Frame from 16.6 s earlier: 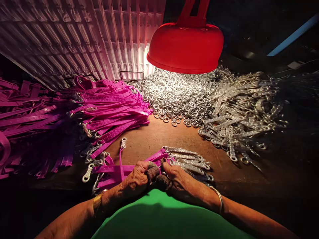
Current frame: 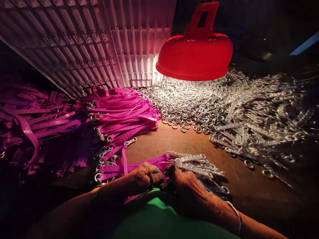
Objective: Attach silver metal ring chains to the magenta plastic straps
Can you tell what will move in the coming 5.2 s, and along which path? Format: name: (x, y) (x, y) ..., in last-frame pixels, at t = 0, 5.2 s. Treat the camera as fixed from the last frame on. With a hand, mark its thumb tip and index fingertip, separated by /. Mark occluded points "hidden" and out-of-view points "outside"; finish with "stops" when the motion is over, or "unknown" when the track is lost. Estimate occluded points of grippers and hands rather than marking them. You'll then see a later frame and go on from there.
left hand: (171, 176)/(155, 184) (154, 126)/(157, 133)
right hand: (167, 186)/(165, 178) (170, 113)/(169, 116)

